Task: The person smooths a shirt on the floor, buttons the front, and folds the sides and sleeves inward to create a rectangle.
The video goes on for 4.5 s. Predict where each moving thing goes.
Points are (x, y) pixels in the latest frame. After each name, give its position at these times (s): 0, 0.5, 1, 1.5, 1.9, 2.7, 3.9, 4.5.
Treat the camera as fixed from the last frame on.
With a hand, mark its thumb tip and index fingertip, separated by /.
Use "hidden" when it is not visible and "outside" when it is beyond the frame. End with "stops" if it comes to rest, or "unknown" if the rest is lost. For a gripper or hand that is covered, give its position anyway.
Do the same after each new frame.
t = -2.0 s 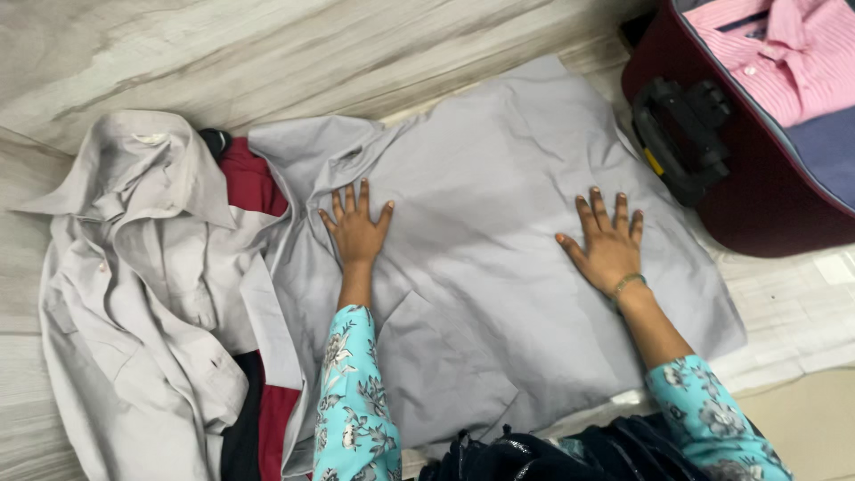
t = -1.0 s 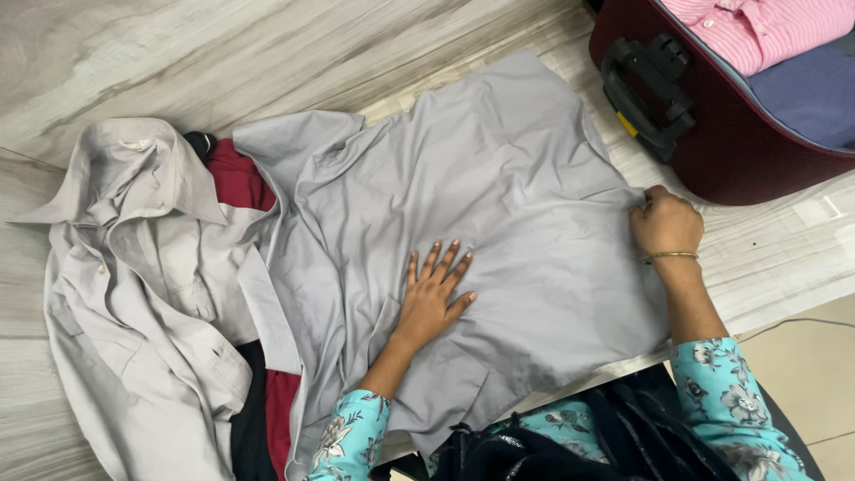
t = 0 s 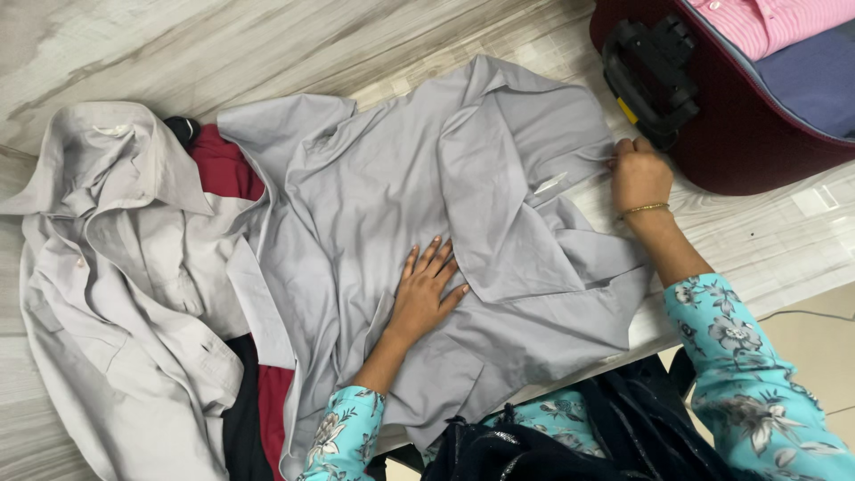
right hand: (618, 157)/(622, 154) (565, 205)/(578, 201) (545, 226)/(558, 231) (560, 219)/(571, 220) (621, 220)/(608, 219) (610, 162)/(613, 143) (601, 176)/(617, 138) (594, 227)/(602, 210)

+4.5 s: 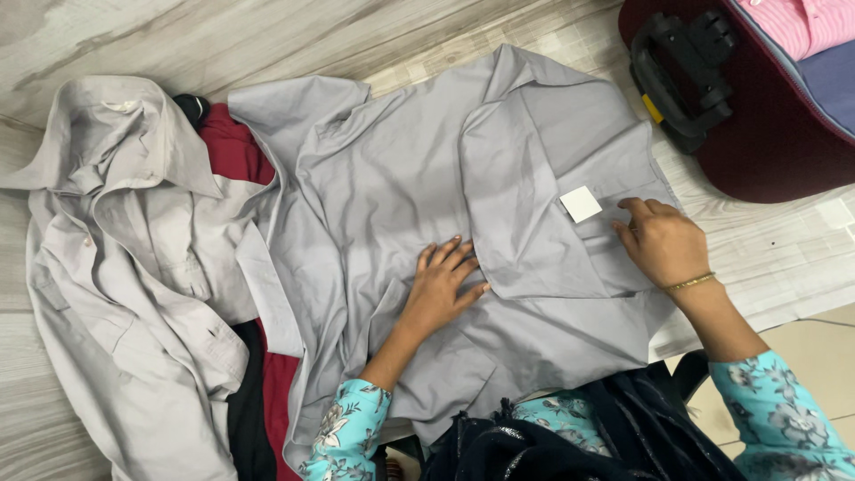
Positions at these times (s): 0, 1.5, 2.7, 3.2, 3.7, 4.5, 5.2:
grey short-sleeved shirt: (450, 235) (471, 237) (469, 212) (481, 196) (483, 200) (494, 201) (498, 199)
left hand: (486, 287)/(477, 261) (510, 243)/(495, 195) (487, 202)/(472, 156) (516, 288)/(497, 230) (460, 333)/(464, 321) (562, 315)/(558, 306) (567, 198)/(563, 134)
right hand: (619, 226)/(629, 209) (684, 254)/(694, 241) (565, 193)/(571, 157) (589, 225)/(588, 186) (648, 279)/(661, 241) (615, 312)/(610, 273) (737, 272)/(722, 256)

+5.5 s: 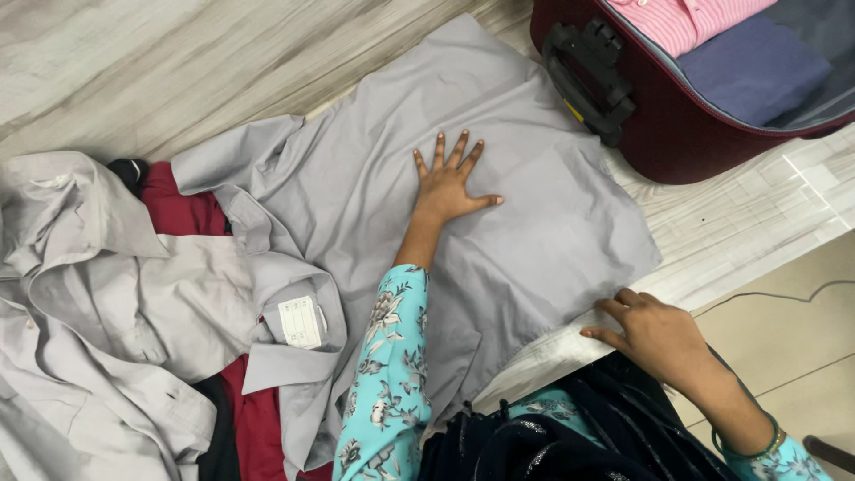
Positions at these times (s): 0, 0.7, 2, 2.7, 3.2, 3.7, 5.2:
grey short-sleeved shirt: (441, 227) (449, 236) (447, 231) (438, 241) (448, 241) (424, 250) (396, 249)
left hand: (503, 206)/(483, 144) (557, 295)/(554, 241) (525, 213)/(514, 184) (602, 183)/(597, 138) (466, 278)/(449, 236) (354, 328)/(303, 295) (224, 293)/(192, 268)
right hand: (588, 333)/(601, 306) (566, 234)/(570, 203) (594, 191)/(591, 174) (648, 287)/(664, 247) (518, 242)/(517, 192) (491, 223)/(493, 180) (521, 183)/(529, 141)

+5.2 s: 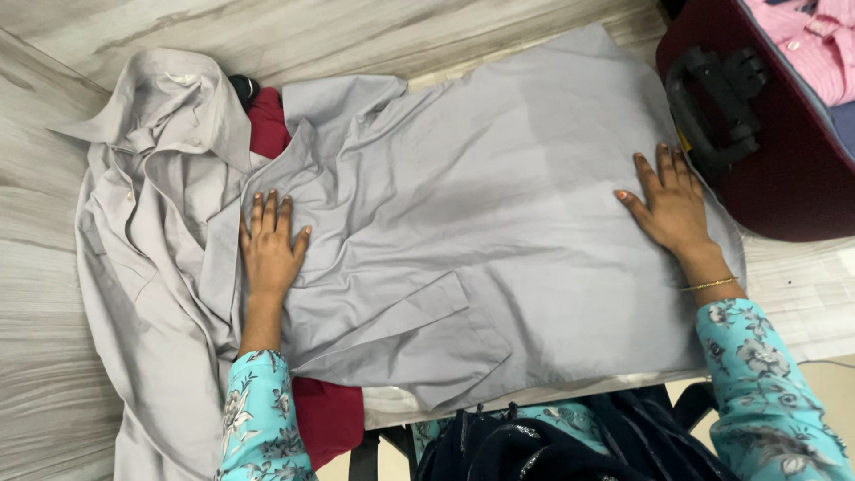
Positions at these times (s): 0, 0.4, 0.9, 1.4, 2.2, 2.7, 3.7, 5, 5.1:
grey short-sleeved shirt: (474, 227) (482, 245) (486, 245) (486, 247) (488, 247) (482, 249) (483, 226) (472, 206) (476, 205)
left hand: (307, 228)/(286, 197) (512, 432)/(534, 388) (506, 386)/(512, 373) (452, 403)/(461, 401) (467, 404)/(472, 396) (464, 415)/(464, 406) (422, 274)/(416, 283) (424, 344)/(393, 285) (401, 340)/(389, 310)
right hand: (618, 193)/(638, 153) (626, 284)/(638, 240) (586, 425)/(573, 358) (656, 376)/(611, 339) (758, 379)/(762, 375) (726, 389)/(733, 380) (708, 223)/(708, 216) (529, 258)/(529, 216) (536, 260)/(537, 218)

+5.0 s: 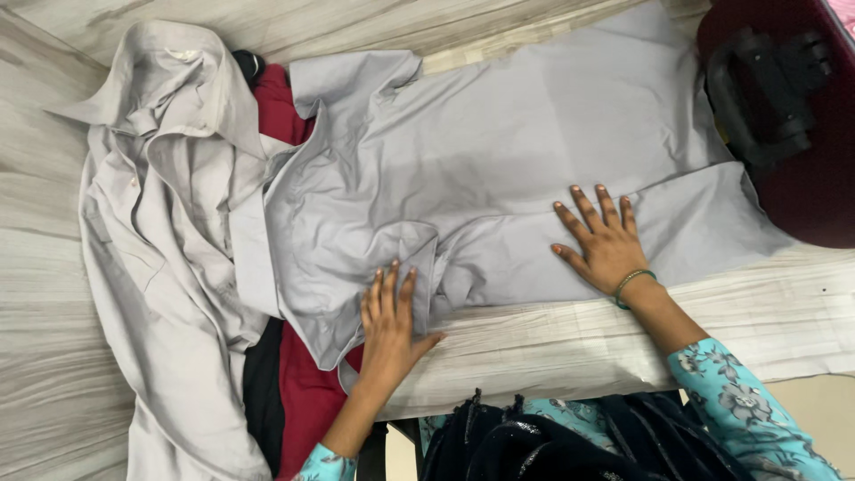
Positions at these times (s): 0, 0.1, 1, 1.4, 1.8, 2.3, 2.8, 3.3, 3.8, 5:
grey short-sleeved shirt: (497, 190) (501, 189) (494, 194) (471, 191) (465, 203) (459, 208) (452, 212) (454, 203) (465, 214) (471, 209)
left hand: (441, 333)/(411, 271) (417, 329)/(406, 298) (409, 297)/(406, 290) (349, 356)/(342, 324) (341, 370)/(335, 357) (258, 334)/(291, 326) (306, 349)/(290, 334) (292, 312)/(270, 296) (305, 354)/(268, 355) (298, 352)/(307, 340)
right hand: (555, 248)/(557, 203) (562, 250)/(565, 204) (468, 227)/(473, 206) (435, 274)/(411, 270) (370, 143)/(368, 135) (316, 139)/(287, 140) (318, 149)/(319, 141) (402, 105)/(405, 124) (372, 164)/(375, 149) (516, 305)/(495, 281)

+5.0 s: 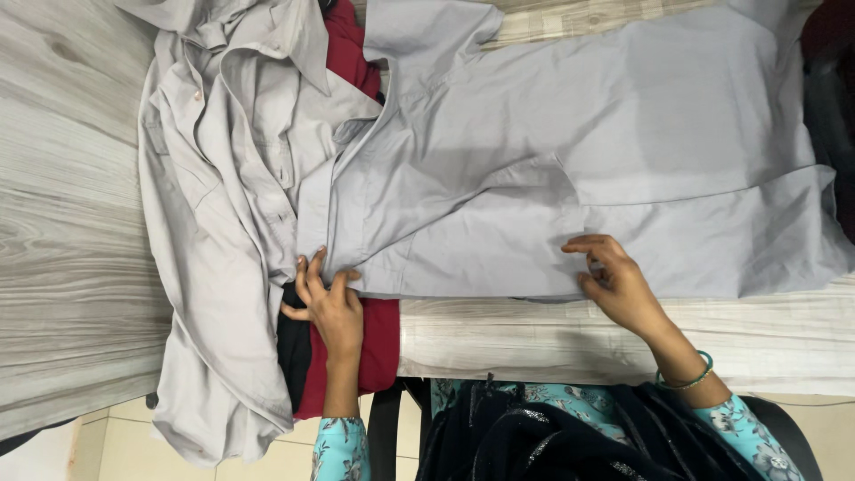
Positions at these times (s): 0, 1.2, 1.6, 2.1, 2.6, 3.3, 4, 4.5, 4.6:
grey short-sleeved shirt: (545, 174) (553, 179) (550, 189) (552, 215) (555, 230) (547, 231) (551, 268) stops
left hand: (346, 288)/(356, 278) (519, 285)/(495, 224) (550, 245)/(536, 191) (502, 280)/(495, 226) (546, 202)/(543, 174) (476, 93)/(482, 82) (478, 271)/(493, 262) (507, 275)/(518, 248) (514, 275)/(527, 248)
right hand: (579, 278)/(563, 250) (591, 121)/(589, 117) (714, 226)/(714, 204) (702, 277)/(730, 240) (663, 192)/(686, 140) (764, 75)/(751, 68) (812, 311)/(792, 295) (635, 265)/(663, 224) (644, 273)/(678, 235)

